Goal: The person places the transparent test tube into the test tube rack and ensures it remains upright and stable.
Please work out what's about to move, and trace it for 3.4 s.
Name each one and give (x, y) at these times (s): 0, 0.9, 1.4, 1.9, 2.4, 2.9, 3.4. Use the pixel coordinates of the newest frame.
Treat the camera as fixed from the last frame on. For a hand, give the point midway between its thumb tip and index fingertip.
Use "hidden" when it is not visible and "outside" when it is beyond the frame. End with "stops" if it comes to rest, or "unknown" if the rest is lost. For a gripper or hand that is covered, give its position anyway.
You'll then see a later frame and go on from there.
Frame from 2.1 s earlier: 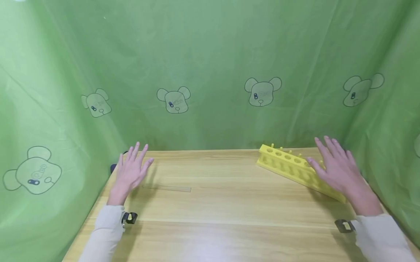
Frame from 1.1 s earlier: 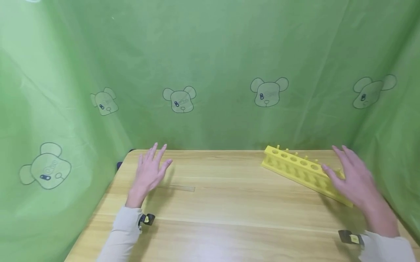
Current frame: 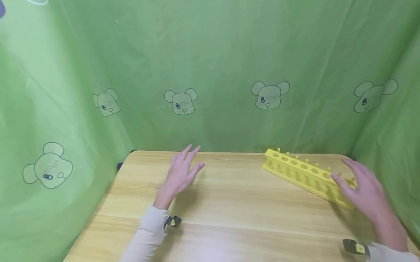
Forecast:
left hand: (212, 154) (238, 157) (244, 156) (251, 155) (260, 155) (269, 158) (276, 158)
right hand: (347, 165) (347, 172) (344, 177) (345, 179) stops

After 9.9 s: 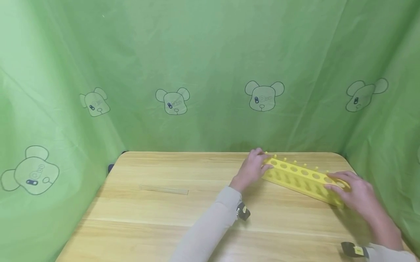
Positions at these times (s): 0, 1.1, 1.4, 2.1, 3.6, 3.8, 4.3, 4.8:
yellow test tube rack: (297, 178) (295, 178) (294, 178) (292, 178) (285, 180) (283, 180) (279, 180) (277, 180)
left hand: (281, 161) (278, 162) (277, 163) (275, 164) (267, 167) (266, 167) (263, 167) (261, 168)
right hand: (335, 179) (333, 177) (331, 177) (329, 176) (322, 178) (321, 177) (317, 177) (314, 176)

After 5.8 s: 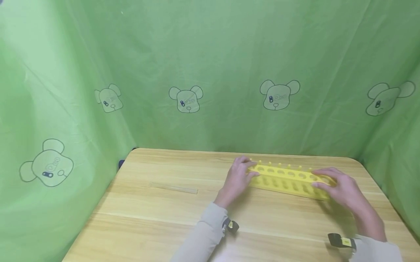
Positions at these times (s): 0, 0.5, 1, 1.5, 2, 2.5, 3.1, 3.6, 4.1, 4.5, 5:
yellow test tube rack: (283, 180) (281, 180) (278, 180) (274, 180) (269, 179) (264, 179) (259, 179) (254, 178) (249, 177) (246, 176) (242, 176)
left hand: (267, 168) (264, 167) (262, 167) (259, 168) (254, 168) (249, 168) (244, 168) (239, 168) (235, 167) (232, 167) (228, 167)
right hand: (321, 176) (318, 176) (315, 176) (311, 176) (306, 176) (300, 175) (295, 174) (289, 173) (283, 172) (280, 171) (276, 170)

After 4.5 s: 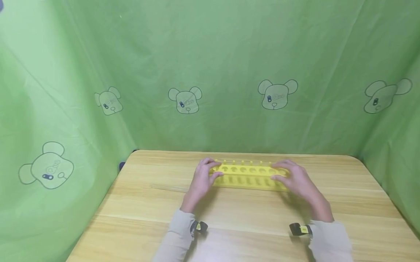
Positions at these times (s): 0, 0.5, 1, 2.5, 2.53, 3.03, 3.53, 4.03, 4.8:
left hand: (232, 167) (228, 167) (227, 167) (224, 166) (223, 166) (214, 166) (209, 173) (205, 180) (202, 186)

